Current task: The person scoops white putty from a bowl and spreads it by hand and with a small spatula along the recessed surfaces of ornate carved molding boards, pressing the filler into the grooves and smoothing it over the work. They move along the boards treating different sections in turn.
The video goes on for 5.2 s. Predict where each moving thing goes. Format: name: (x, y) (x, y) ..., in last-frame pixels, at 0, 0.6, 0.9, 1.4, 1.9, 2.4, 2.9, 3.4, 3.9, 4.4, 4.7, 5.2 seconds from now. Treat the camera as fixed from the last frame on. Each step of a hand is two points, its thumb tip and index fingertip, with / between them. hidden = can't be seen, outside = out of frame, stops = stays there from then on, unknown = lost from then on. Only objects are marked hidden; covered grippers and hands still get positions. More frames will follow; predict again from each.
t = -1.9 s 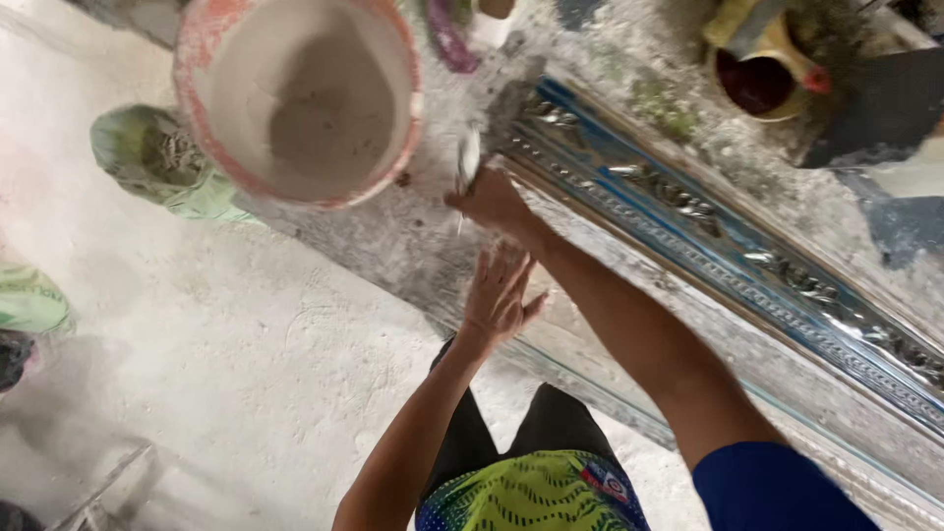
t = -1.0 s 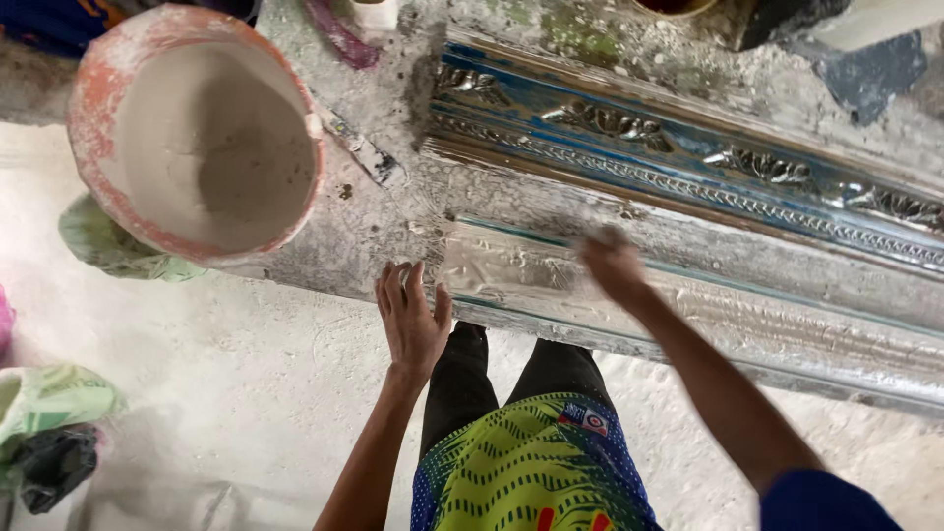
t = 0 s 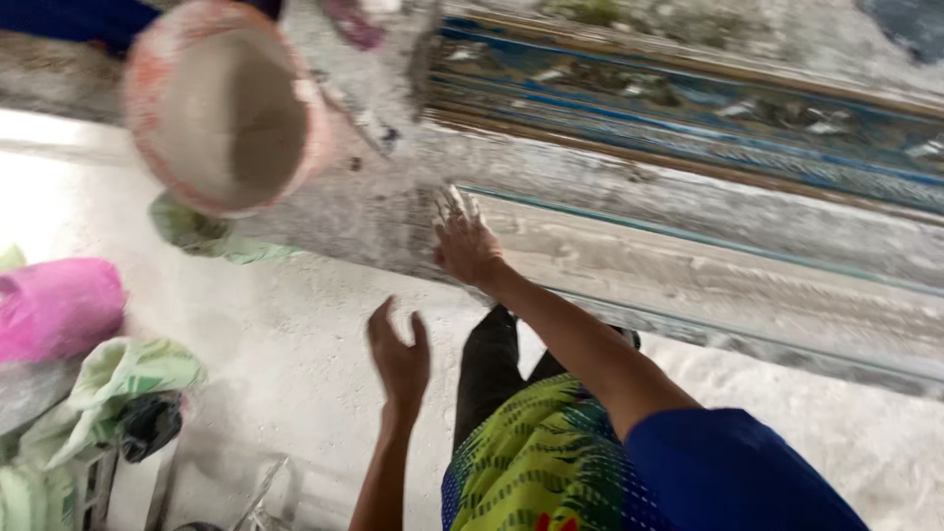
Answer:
left hand: (417, 315)/(393, 298) (579, 346)/(550, 324) (710, 355)/(694, 330) (888, 430)/(865, 400) outside outside outside outside (714, 394)/(686, 380) (505, 363)/(482, 349) (462, 303)/(448, 279) (390, 245)/(401, 227)
right hand: (433, 257)/(438, 215) (611, 287)/(626, 244) (748, 302)/(772, 253) outside outside outside outside (915, 280)/(892, 282) (638, 203)/(617, 205) (452, 178)/(443, 173) (526, 130)/(523, 122) (534, 224)/(536, 215)

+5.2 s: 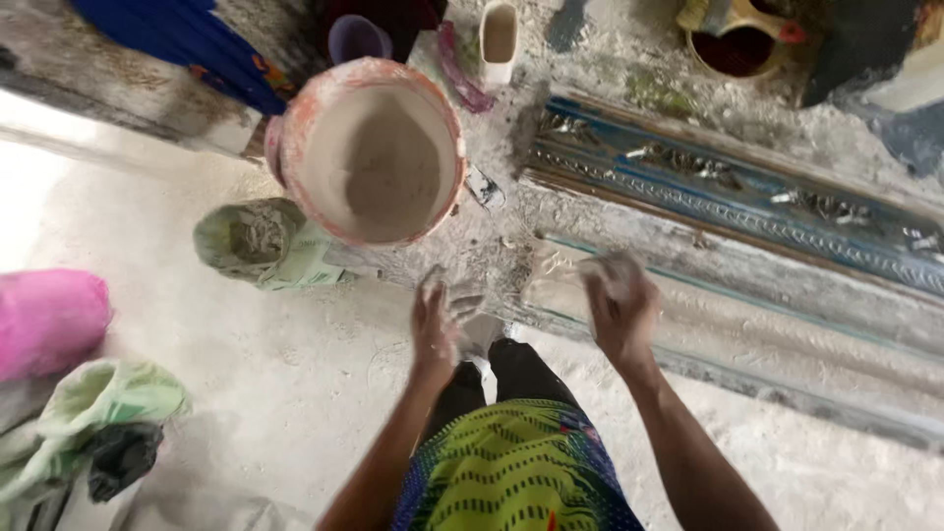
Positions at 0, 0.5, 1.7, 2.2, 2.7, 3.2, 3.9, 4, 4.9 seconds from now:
left hand: (442, 283)/(445, 267) (285, 87)/(275, 77) outside (443, 295)/(457, 282) (520, 265)/(517, 261) (504, 276)/(506, 273) (503, 276)/(503, 277) (499, 277)/(499, 275) (518, 284)/(488, 270)
right hand: (585, 275)/(586, 267) (570, 228)/(578, 219) (538, 255)/(546, 250) (476, 302)/(480, 286) (502, 278)/(528, 236) (494, 289)/(518, 254) (500, 280)/(515, 257) (496, 280)/(510, 257) (544, 287)/(565, 291)

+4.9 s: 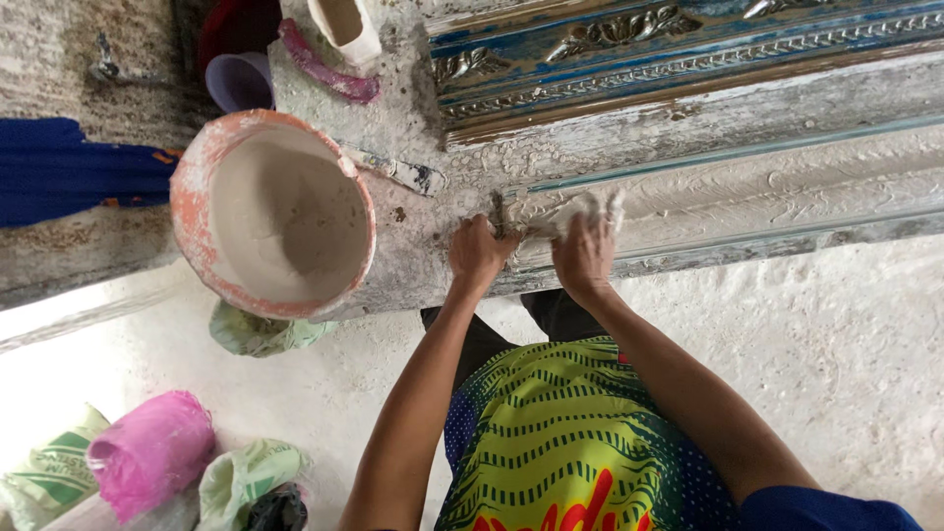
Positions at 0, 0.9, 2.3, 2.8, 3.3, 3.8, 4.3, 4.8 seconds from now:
left hand: (523, 234)/(490, 233) (494, 213)/(476, 226) (491, 225)/(460, 212) (497, 224)/(461, 217) (491, 219)/(461, 213) (482, 214)/(455, 204) (475, 225)/(448, 211) (529, 240)/(468, 198)
right hand: (552, 222)/(576, 215) (557, 252)/(564, 227) (581, 243)/(599, 208) (516, 254)/(533, 223) (602, 239)/(618, 218) (607, 156)/(620, 187) (504, 256)/(503, 231) (530, 246)/(527, 236)

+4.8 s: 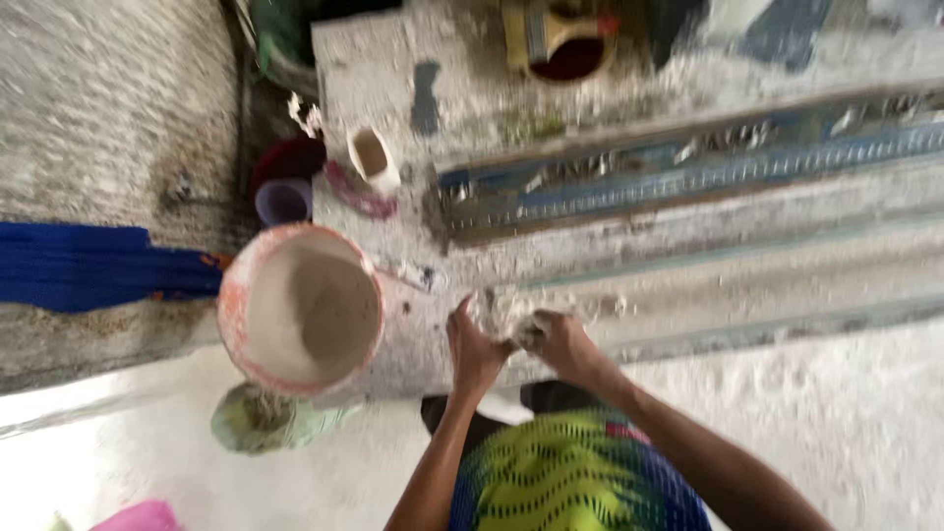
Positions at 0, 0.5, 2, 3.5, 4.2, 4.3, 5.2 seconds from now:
flat metal scraper with a curved edge: (425, 97) (425, 97) (571, 239) (506, 329) (568, 312) (594, 310) (939, 253)
left hand: (524, 337)/(468, 298) (497, 350)/(462, 334) (520, 284)/(528, 240) (516, 366)/(498, 348) (566, 359)/(546, 342) (582, 357)/(563, 337) (813, 315)/(789, 301)
right hand: (525, 342)/(522, 333) (492, 203)/(498, 193) (539, 260)/(539, 261) (484, 287)/(490, 265) (549, 273)/(548, 268) (557, 268)/(560, 260) (786, 235)/(780, 226)

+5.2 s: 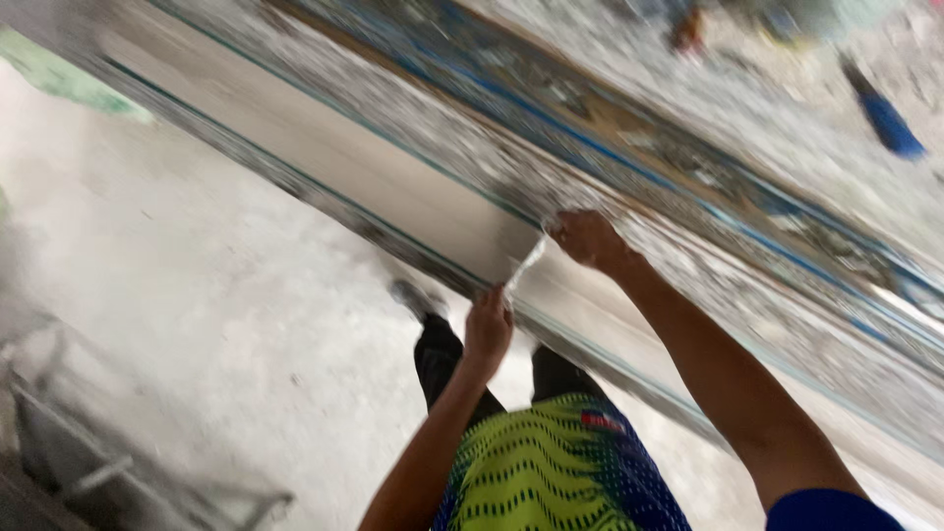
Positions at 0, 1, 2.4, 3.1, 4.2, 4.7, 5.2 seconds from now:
flat metal scraper with a curved edge: (527, 263) (778, 401) (836, 482) outside (572, 358) (352, 303) (199, 228)
left hand: (506, 305)/(500, 282) (757, 458)/(755, 431) outside/(822, 517) outside (565, 406)/(577, 396) (354, 349)/(365, 332) (194, 263)/(212, 255)
right hand: (545, 233)/(557, 228) (804, 373)/(804, 368) (933, 426)/(925, 436) outside (699, 322)/(717, 291) (398, 216)/(411, 168) (223, 101)/(247, 59)

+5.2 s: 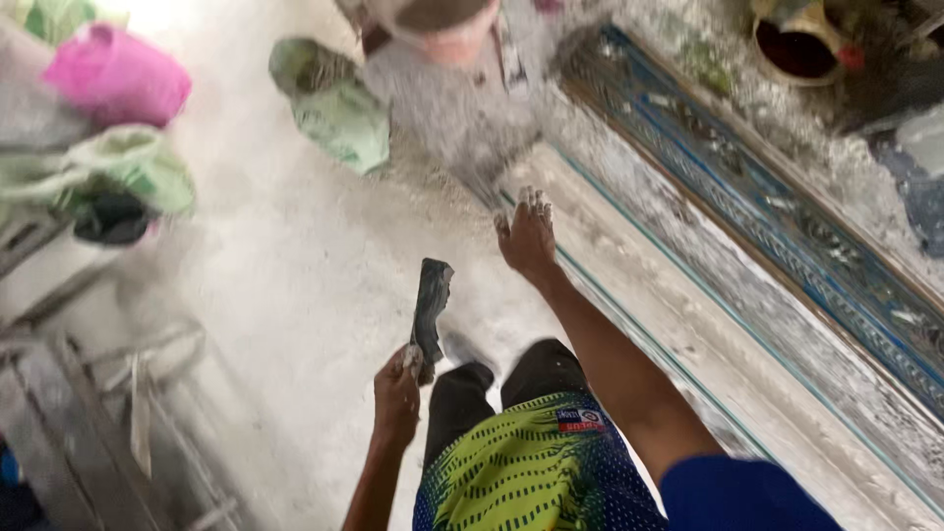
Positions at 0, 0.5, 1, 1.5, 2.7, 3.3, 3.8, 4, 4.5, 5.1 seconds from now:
orange plastic putty bowl: (435, 25) (435, 25) (481, 90) (464, 98) (470, 86) (479, 77) (472, 71) (451, 62) (454, 78) (476, 83)
flat metal scraper with a curved edge: (429, 314) (469, 195) hidden hidden hidden hidden hidden hidden hidden hidden
left hand: (418, 348)/(433, 343) (457, 213)/(463, 205) (449, 80)/(460, 70) (431, 121)/(452, 89) (442, 99)/(460, 71) (424, 84)/(441, 47) (392, 65)/(408, 48) (377, 39)/(388, 23) (396, 53)/(407, 39) (437, 47)/(454, 45)
right hand: (493, 206)/(527, 176) (526, 213)/(547, 195) (461, 72)/(480, 66) (447, 150)/(460, 146) (479, 156)/(479, 154) (414, 140)/(435, 119) (540, 225)/(544, 212) (608, 304)/(607, 296) (658, 344)/(651, 355) (444, 76)/(442, 77)

